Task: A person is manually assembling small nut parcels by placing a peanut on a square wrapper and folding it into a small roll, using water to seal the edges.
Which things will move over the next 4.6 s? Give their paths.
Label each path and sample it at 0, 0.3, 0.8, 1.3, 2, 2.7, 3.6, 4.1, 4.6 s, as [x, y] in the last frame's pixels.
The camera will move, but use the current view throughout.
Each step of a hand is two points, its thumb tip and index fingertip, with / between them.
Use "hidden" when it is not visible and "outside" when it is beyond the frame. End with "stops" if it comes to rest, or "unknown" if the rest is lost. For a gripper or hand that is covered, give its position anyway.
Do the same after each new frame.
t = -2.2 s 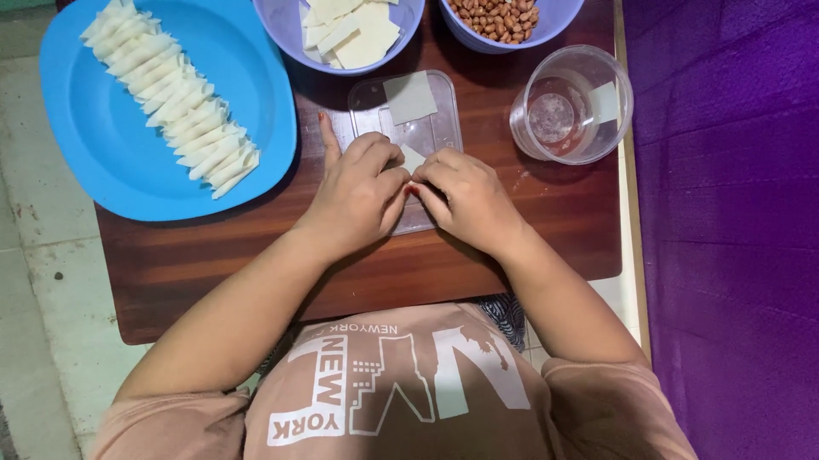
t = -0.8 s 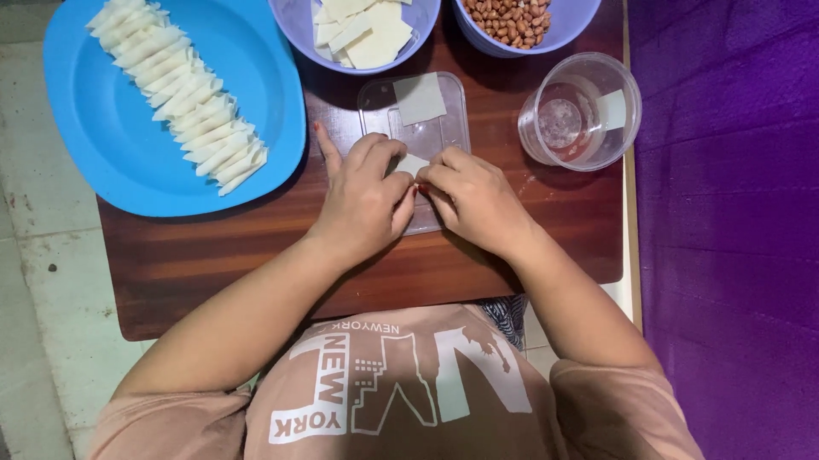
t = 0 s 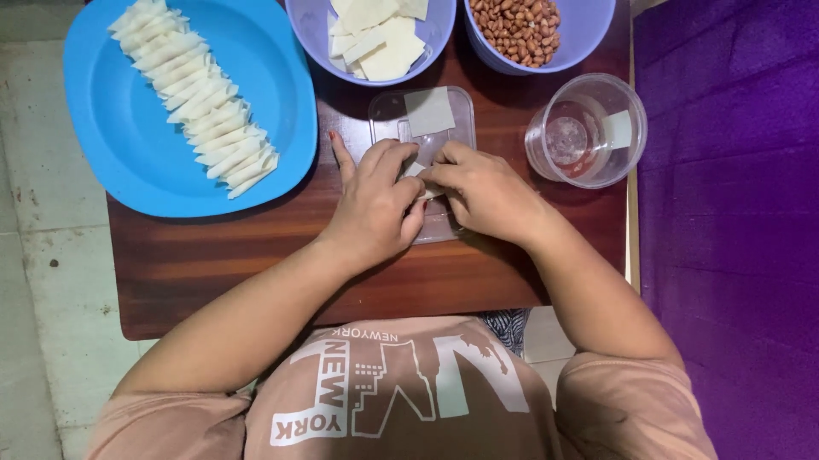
left hand: [422, 197]/[417, 190] [421, 197]/[416, 191] [421, 189]/[415, 186] [426, 188]/[420, 183] [428, 181]/[421, 176] [426, 178]/[422, 175] [428, 180]/[423, 179] [430, 189]/[422, 183] [426, 181]/[418, 174]
right hand: [444, 185]/[429, 185] [448, 186]/[434, 183] [436, 196]/[443, 190] [439, 189]/[443, 190] [459, 182]/[439, 177] [462, 176]/[438, 175] [459, 177]/[437, 174] [458, 179]/[438, 171] [458, 157]/[438, 138]

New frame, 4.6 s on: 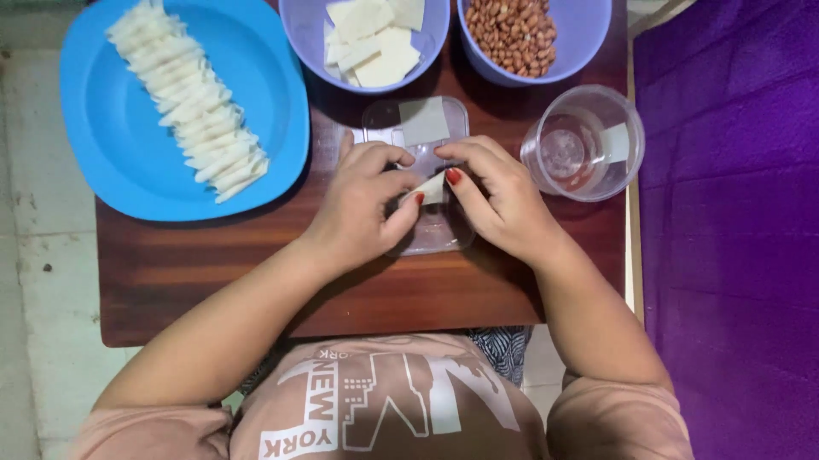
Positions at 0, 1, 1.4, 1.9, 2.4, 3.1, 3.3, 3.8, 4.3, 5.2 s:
white square pastry wrapper: [430, 190] [438, 174] [440, 177] [437, 183] [441, 176] [442, 181] [454, 181] [463, 176] [452, 183] [435, 172]
left hand: [421, 196]/[414, 189] [436, 194]/[435, 182] [442, 195]/[438, 179] [435, 204]/[432, 187] [442, 194]/[455, 181] [418, 179]/[458, 191] [417, 172]/[453, 160] [460, 210]/[451, 184] [437, 190]/[439, 179] [413, 182]/[415, 171]
right hand: [452, 172]/[434, 154] [442, 191]/[455, 184] [446, 184]/[458, 180] [443, 187]/[455, 183] [436, 189]/[446, 158] [432, 196]/[438, 177] [435, 193]/[448, 177] [429, 194]/[453, 176] [428, 202]/[445, 167] [428, 184]/[433, 166]

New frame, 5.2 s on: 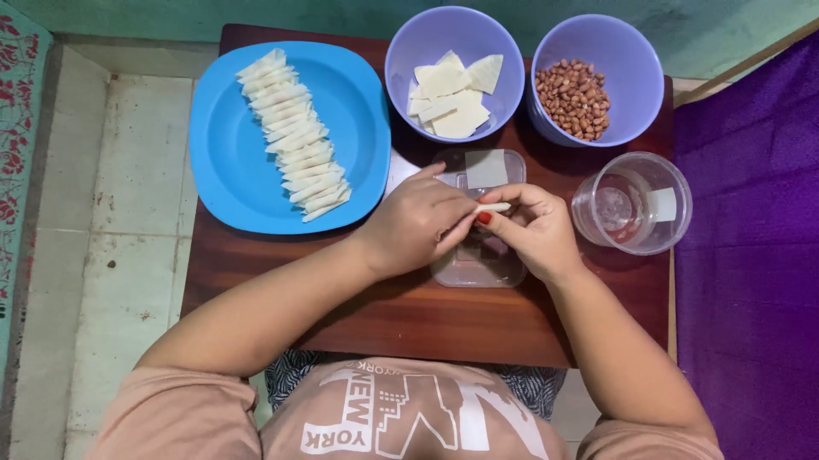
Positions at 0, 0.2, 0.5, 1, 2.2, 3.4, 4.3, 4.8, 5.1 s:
white square pastry wrapper: [491, 208] [407, 140] [257, 87] [260, 88] [275, 85] hidden hidden hidden hidden
white square pastry wrapper: [485, 169] [485, 169] [485, 169] [485, 169] [485, 169] [462, 214] [473, 225] stops
left hand: [474, 213]/[477, 204] [387, 150]/[392, 146] [262, 109]/[259, 103] [271, 108]/[269, 101] [259, 85]/[266, 81] [466, 255]/[462, 219] [472, 252]/[473, 232] [462, 256]/[469, 236] [459, 256]/[467, 237]
right hand: [482, 219]/[488, 204] [481, 217]/[488, 190] [476, 217]/[478, 195] [473, 219]/[474, 201] [479, 209]/[480, 202] [487, 217]/[483, 202] [497, 208]/[484, 192] [674, 154]/[663, 126] [614, 121]/[595, 102]

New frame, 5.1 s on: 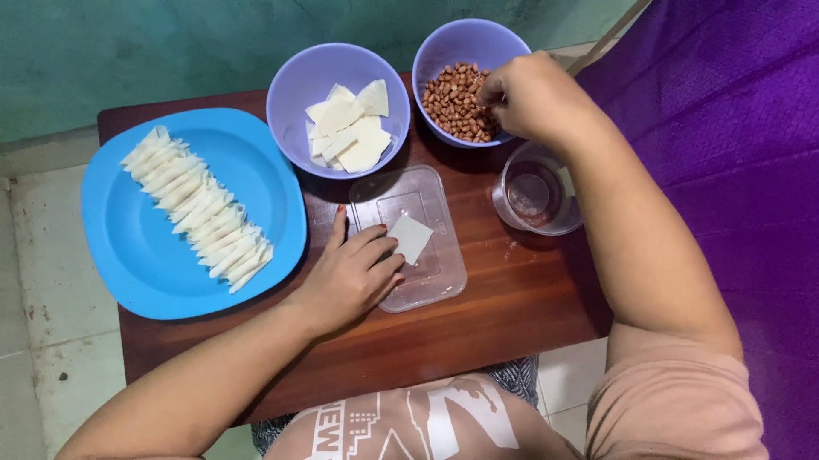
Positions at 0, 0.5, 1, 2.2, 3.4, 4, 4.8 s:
white square pastry wrapper: [409, 238] [409, 238] [410, 238] [408, 238] [407, 232] [393, 222] [392, 229]
left hand: [397, 276]/[399, 257] [397, 278]/[399, 258] [396, 278]/[398, 258] [396, 277]/[398, 257] [403, 268]/[398, 248] [395, 255]/[390, 238] [394, 255]/[390, 250]
right hand: [506, 111]/[484, 97] [494, 112]/[482, 109] [432, 99]/[434, 90] [478, 95]/[454, 85] [433, 248]/[429, 244] [408, 245]/[403, 244] [403, 252]/[402, 251]

